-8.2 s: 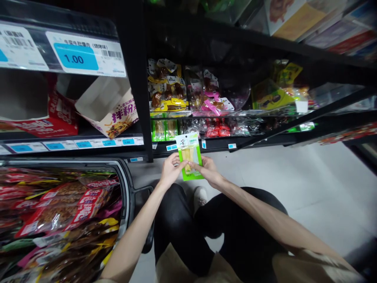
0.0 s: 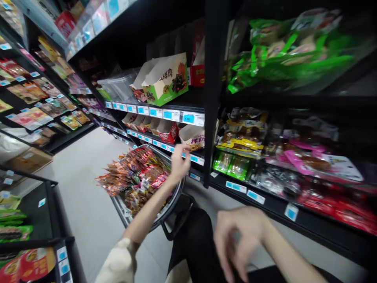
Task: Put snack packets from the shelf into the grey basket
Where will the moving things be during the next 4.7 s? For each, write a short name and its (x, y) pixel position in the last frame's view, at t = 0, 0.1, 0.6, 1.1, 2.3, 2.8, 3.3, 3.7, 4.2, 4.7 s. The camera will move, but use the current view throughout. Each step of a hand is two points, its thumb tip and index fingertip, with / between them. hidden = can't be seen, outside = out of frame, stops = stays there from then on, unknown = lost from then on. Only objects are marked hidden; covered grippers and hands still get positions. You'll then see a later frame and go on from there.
white display carton with purple lettering: (193, 138) (193, 138) (213, 128) (200, 136) stops
orange-red display carton: (168, 132) (168, 132) (168, 132) (179, 132) (185, 135) stops
red snack packet with clear window: (159, 181) (159, 181) (159, 181) (159, 181) (159, 181) (159, 181) (164, 182) (152, 163) (153, 164) (134, 171)
left hand: (188, 152)/(192, 149) (180, 143)/(187, 138) (198, 148)/(200, 150) (182, 137)/(188, 129) (159, 163)/(165, 160) (146, 158)/(150, 152) (158, 173)/(153, 157) (156, 167)/(156, 160) (147, 165)/(154, 164) (146, 181)/(155, 179)
right hand: (235, 267)/(221, 261) (224, 258)/(201, 246) (218, 266)/(199, 249) (204, 255)/(191, 241) unknown

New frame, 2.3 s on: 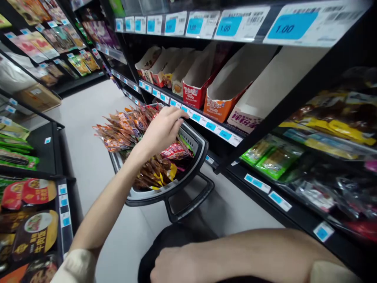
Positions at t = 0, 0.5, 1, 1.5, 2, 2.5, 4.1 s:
red snack packet with clear window: (173, 150) (173, 150) (181, 153) (183, 107) (178, 114) (133, 123) (191, 81)
left hand: (181, 121)/(189, 121) (171, 87)/(181, 78) (182, 132)/(177, 103) (186, 116)/(185, 107) (167, 108)/(176, 116) (156, 141)/(169, 142) (205, 141)/(210, 117)

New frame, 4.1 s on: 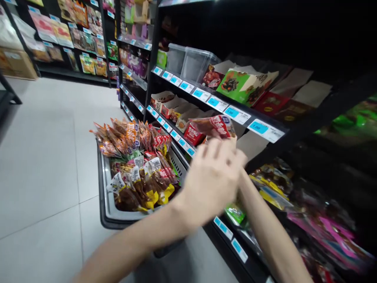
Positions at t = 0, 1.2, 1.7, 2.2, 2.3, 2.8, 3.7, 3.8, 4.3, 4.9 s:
red snack packet with clear window: (166, 172) (166, 172) (166, 172) (166, 172) (166, 172) (166, 172) (196, 161) (198, 160) (200, 139) (200, 139)
left hand: (231, 166)/(233, 154) (239, 183)/(237, 175) (239, 184)/(238, 177) (239, 188)/(240, 179) (239, 190)/(240, 182) (251, 202)/(242, 196) (227, 166)/(214, 165) (227, 163)/(215, 164) (222, 146)/(217, 146) (224, 147)/(216, 147)

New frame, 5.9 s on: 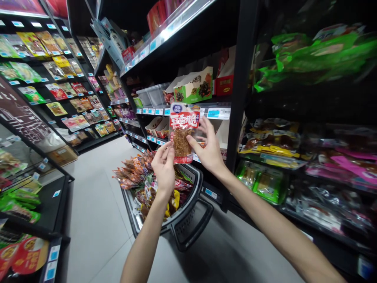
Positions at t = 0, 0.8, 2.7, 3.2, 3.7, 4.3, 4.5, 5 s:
red snack packet with clear window: (184, 134) (183, 134) (190, 125) (188, 125) (186, 125) hidden hidden hidden
red snack packet with clear window: (183, 184) (183, 184) (183, 184) (183, 184) (183, 184) (183, 184) (181, 184) (182, 160)
left hand: (175, 148)/(172, 143) (178, 149)/(174, 144) (213, 206)/(207, 189) (195, 192)/(192, 181) (197, 195)/(194, 184) (228, 228)/(221, 213) (230, 227)/(221, 205) (208, 178)/(207, 169)
right hand: (187, 137)/(192, 122) (189, 137)/(187, 125) (192, 126)/(193, 124) unknown

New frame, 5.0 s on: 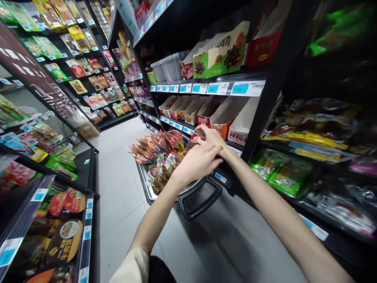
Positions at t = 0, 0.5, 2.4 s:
red snack packet with clear window: (195, 141) (207, 130) (194, 132)
left hand: (222, 160)/(222, 151) (198, 139)/(197, 140) (200, 131)/(208, 140)
right hand: (199, 139)/(195, 131) (208, 112)/(215, 101) (199, 117)/(192, 116)

